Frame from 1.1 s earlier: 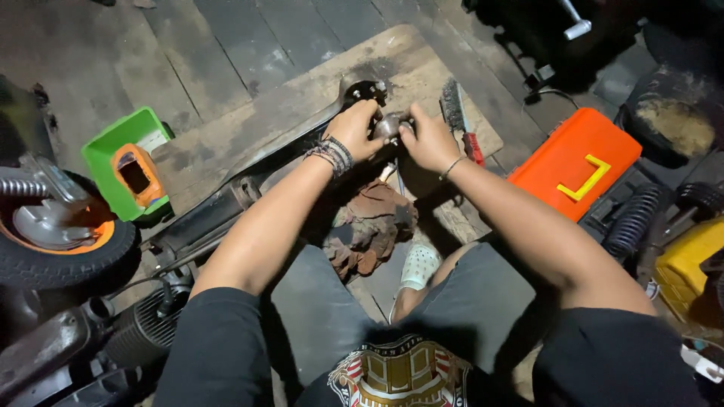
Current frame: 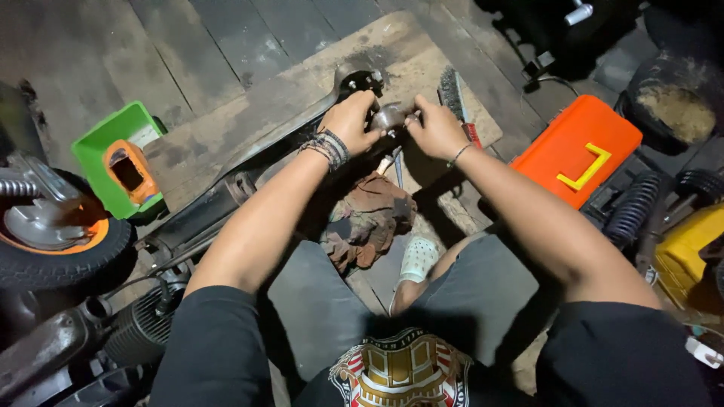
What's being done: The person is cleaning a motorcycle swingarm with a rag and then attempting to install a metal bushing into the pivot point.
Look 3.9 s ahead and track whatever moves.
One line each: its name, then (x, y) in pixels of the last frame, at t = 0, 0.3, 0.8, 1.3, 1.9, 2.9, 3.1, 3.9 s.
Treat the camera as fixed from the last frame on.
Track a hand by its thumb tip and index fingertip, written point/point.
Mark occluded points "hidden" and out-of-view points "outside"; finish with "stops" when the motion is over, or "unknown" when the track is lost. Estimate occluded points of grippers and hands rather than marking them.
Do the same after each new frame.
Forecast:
right hand: (404, 123)/(408, 117) (406, 122)/(410, 117) (406, 119)/(409, 114) (408, 122)/(411, 120) (408, 118)/(408, 114) (397, 120)/(405, 109) (400, 117)/(403, 112) (386, 130)/(388, 122)

